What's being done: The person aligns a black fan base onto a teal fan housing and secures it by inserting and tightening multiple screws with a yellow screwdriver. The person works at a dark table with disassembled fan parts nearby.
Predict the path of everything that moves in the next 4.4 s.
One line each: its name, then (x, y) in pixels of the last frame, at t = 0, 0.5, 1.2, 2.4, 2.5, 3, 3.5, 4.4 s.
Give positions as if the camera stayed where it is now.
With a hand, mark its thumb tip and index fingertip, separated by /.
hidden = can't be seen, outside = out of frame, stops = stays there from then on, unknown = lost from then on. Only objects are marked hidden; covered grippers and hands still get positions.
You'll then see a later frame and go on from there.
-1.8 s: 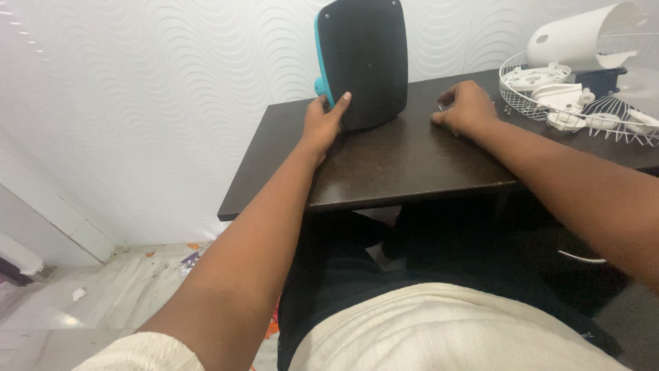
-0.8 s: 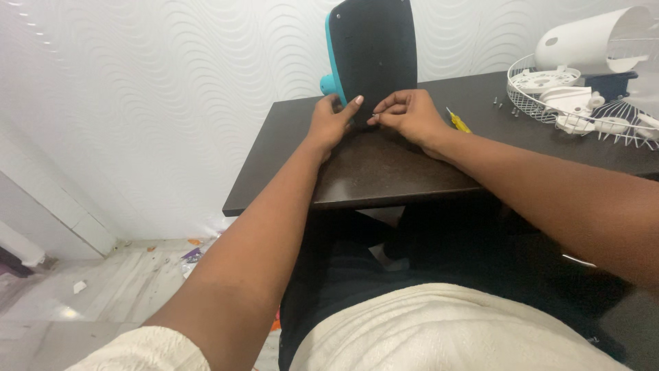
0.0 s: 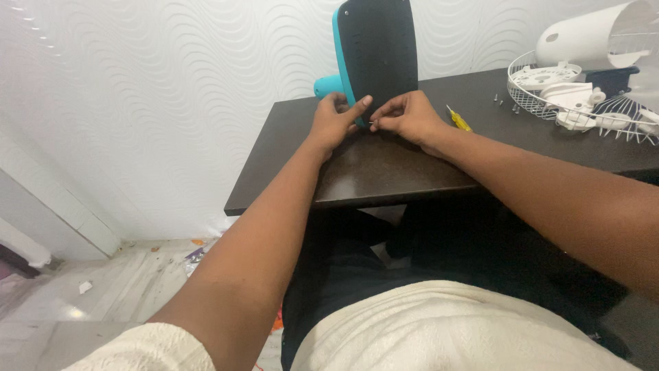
teal fan housing with black base plate: (376, 62) (375, 63) (374, 62) (364, 58) stops
yellow screwdriver: (458, 121) (458, 121) (458, 121) (399, 114) (390, 114) (392, 120) stops
left hand: (370, 98)/(347, 100) (369, 100)/(350, 101) (369, 100)/(350, 102) (359, 97)/(339, 99) (357, 95)/(338, 96) (351, 90)/(333, 93) (357, 103)/(334, 93) (362, 114)/(338, 94)
right hand: (378, 123)/(375, 120) (373, 127)/(375, 122) (373, 125)/(379, 123) (405, 115)/(406, 113) (396, 112)/(393, 110) (388, 125)/(385, 117) (385, 126)/(382, 120) (382, 123)/(394, 120)

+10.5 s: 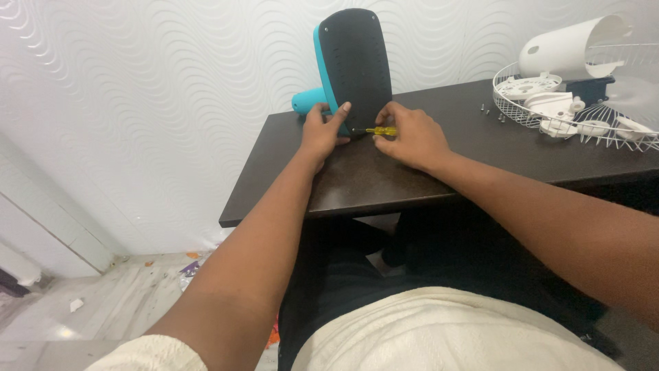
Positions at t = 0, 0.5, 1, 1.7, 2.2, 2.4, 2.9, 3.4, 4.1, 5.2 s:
yellow screwdriver: (381, 131) (381, 128) (382, 128) (381, 131) (381, 134) (381, 133) (374, 133) (379, 132) (375, 137) (407, 136)
left hand: (347, 105)/(328, 106) (346, 102)/(327, 105) (345, 102)/(329, 106) (346, 102)/(333, 107) (348, 102)/(334, 108) (347, 103)/(330, 109) (349, 101)/(328, 113) (352, 108)/(337, 117) (351, 119)/(335, 122) (349, 109)/(327, 114)
right hand: (376, 138)/(384, 126) (370, 131)/(381, 129) (374, 134)/(381, 129) (370, 136)/(377, 129) (370, 136)/(382, 133) (373, 138)/(378, 130) (370, 135)/(377, 134) (374, 140)/(377, 130) (370, 139)/(375, 134) (408, 136)/(416, 128)

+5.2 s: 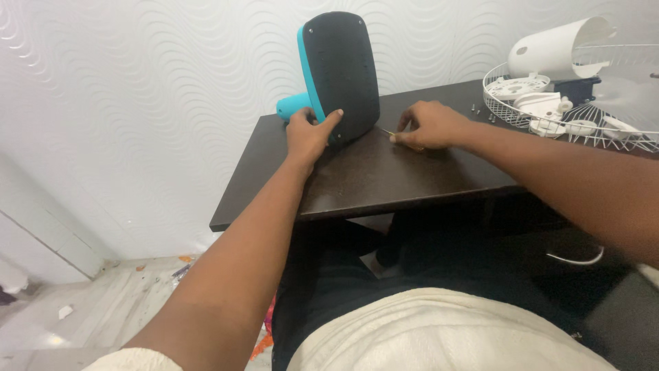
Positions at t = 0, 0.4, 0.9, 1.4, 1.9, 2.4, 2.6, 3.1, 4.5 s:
teal fan housing with black base plate: (339, 77) (333, 76) (331, 77) (329, 73) (337, 77) (339, 85) (342, 84) (365, 86) (383, 75)
small silver screw: (473, 107) (473, 107) (425, 115) (383, 122) (411, 127) (408, 124) (406, 131) (375, 141) (375, 129)
left hand: (339, 112)/(317, 117) (325, 102)/(309, 114) (330, 105)/(315, 115) (341, 127)/(306, 105) (317, 95)/(285, 84) (328, 105)/(299, 106) (337, 113)/(304, 111) (358, 120)/(338, 115) (371, 110)/(352, 109)
right hand: (399, 138)/(406, 130) (471, 102)/(469, 96) (474, 103)/(476, 104) (389, 124)/(383, 121) (412, 127)/(411, 122) (409, 129)/(413, 124) (407, 133)/(410, 128) (378, 141)/(383, 133) (378, 129)/(381, 123)

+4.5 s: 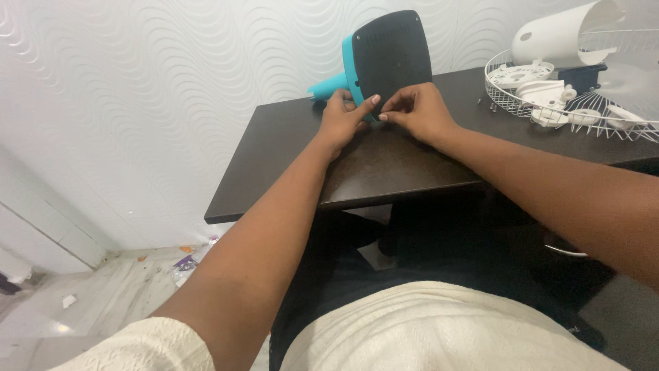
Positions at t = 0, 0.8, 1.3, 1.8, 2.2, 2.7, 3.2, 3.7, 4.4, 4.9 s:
teal fan housing with black base plate: (388, 62) (383, 62) (370, 66) stops
yellow screwdriver: hidden hidden (431, 111) (397, 106) (399, 102) (398, 106) (399, 110) (399, 110) (396, 111) (393, 112)
small silver screw: (380, 116) (372, 120) (365, 116) stops
left hand: (376, 97)/(357, 97) (373, 102)/(351, 100) (364, 98)/(340, 99) stops
right hand: (383, 116)/(387, 111) (378, 121)/(387, 112) (432, 122)/(445, 117) (405, 108)/(402, 97) (410, 104)/(406, 94) (406, 106)/(403, 98) (400, 116)/(407, 106) (399, 119)/(406, 104) (395, 116)/(407, 109) (396, 114)/(407, 109)

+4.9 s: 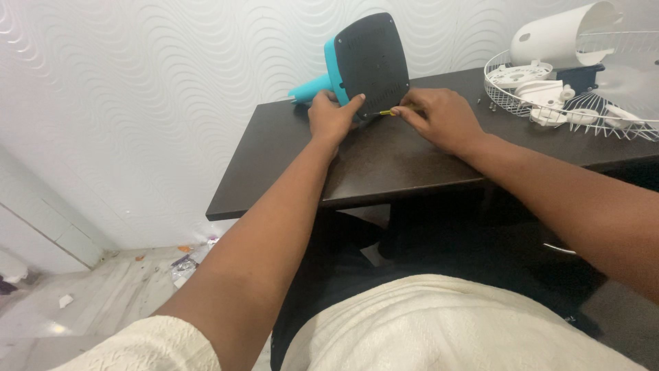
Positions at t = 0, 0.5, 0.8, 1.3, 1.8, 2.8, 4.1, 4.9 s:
yellow screwdriver: (392, 111) (392, 111) (396, 112) (395, 112) (395, 111) (393, 115) (379, 125) (376, 119)
right hand: (395, 113)/(406, 108) (396, 116)/(404, 108) (396, 119)/(405, 107) (395, 118)/(402, 108) (392, 118)/(401, 107) (392, 122)/(401, 110) (380, 130)/(390, 123) (375, 119)/(391, 120)

